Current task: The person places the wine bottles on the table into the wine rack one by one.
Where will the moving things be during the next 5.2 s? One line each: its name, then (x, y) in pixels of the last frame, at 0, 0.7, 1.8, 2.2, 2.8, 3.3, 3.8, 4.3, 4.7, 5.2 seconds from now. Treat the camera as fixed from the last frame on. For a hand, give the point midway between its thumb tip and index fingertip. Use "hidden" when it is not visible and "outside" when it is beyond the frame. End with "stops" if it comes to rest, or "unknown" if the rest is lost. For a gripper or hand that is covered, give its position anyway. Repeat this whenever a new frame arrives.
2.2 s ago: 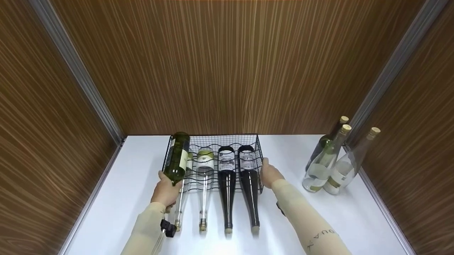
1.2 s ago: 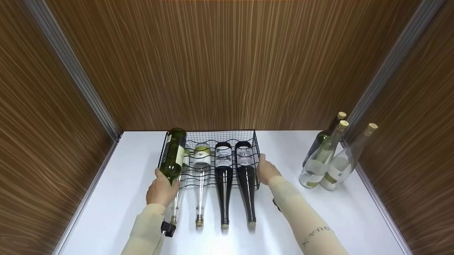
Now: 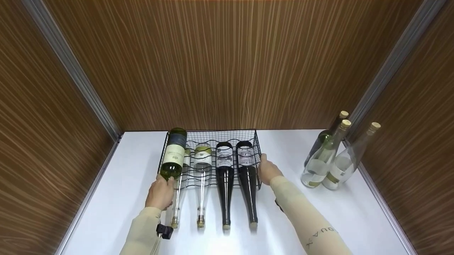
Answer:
left hand: (171, 174) (169, 174) (159, 159) (163, 161) (167, 162) stops
right hand: (263, 160) (263, 160) (263, 161) (263, 161) (264, 160) (263, 158) (266, 163) (297, 177) (327, 190) (348, 180)

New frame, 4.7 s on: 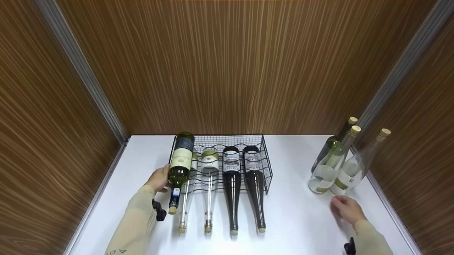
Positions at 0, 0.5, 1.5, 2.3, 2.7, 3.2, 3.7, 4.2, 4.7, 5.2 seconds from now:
clear wine bottle with white and gold label: (356, 167) (356, 167) (356, 167) (353, 181) (346, 187) (323, 191) (310, 189) (306, 187) (307, 186) (303, 183)
left hand: (175, 167) (175, 167) (175, 167) (175, 167) (176, 167) (175, 167) (175, 167) (173, 167) (161, 158) (179, 148)
right hand: (335, 196) (357, 186) (355, 169) (349, 182) (342, 187) (319, 191) (305, 190) (302, 191) (304, 192) (306, 192)

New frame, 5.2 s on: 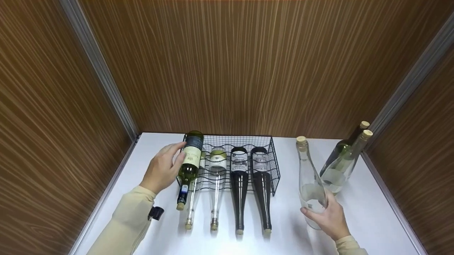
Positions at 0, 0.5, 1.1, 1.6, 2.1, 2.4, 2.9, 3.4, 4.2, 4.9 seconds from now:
clear wine bottle with white and gold label: (311, 186) (291, 188) (268, 201) (261, 207) (261, 206) (259, 200) (256, 183) (249, 170) (251, 168) (254, 167)
left hand: (190, 146) (226, 170) (251, 195) (250, 200) (241, 206) (237, 204) (236, 199) (239, 194) (246, 193) (251, 192)
right hand: (313, 195) (304, 201) (294, 206) (288, 208) (286, 205) (284, 197) (296, 172) (283, 161) (280, 166) (282, 166)

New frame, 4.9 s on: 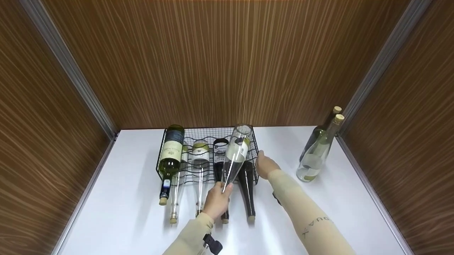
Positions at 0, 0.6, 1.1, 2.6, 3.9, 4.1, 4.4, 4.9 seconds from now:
clear wine bottle with white and gold label: (235, 158) (240, 155) (244, 157) stops
left hand: (233, 182) (243, 178) (252, 177) (258, 184) (257, 183) (257, 186) (261, 189) (262, 189)

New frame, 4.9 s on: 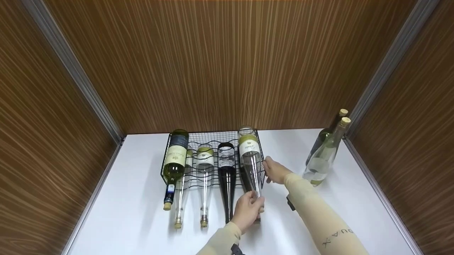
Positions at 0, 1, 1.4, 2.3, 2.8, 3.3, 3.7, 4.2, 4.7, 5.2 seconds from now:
left hand: (267, 194) (264, 192) (249, 185) (164, 146) (164, 153) (169, 162) stops
right hand: (266, 163) (266, 163) (266, 163) (267, 164) (267, 164) (267, 164) (267, 163) (280, 169) (304, 191) (329, 182)

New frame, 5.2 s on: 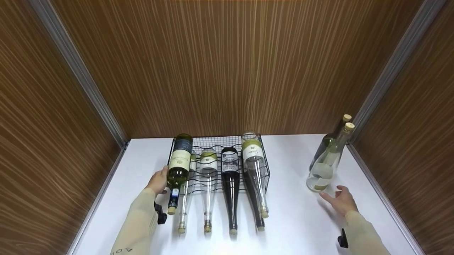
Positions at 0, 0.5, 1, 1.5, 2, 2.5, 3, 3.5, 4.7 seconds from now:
clear wine bottle with white and gold label: (328, 161) (328, 161) (328, 161) (328, 161) (328, 164) (327, 163) (321, 162) (322, 164) (320, 153)
left hand: (174, 169) (174, 169) (173, 170) (174, 169) (174, 170) (171, 166) (162, 162) (162, 164) (173, 158)
right hand: (333, 187) (330, 174) (325, 172) (325, 172) (324, 173) (324, 175) (323, 176) (323, 176) (323, 169)

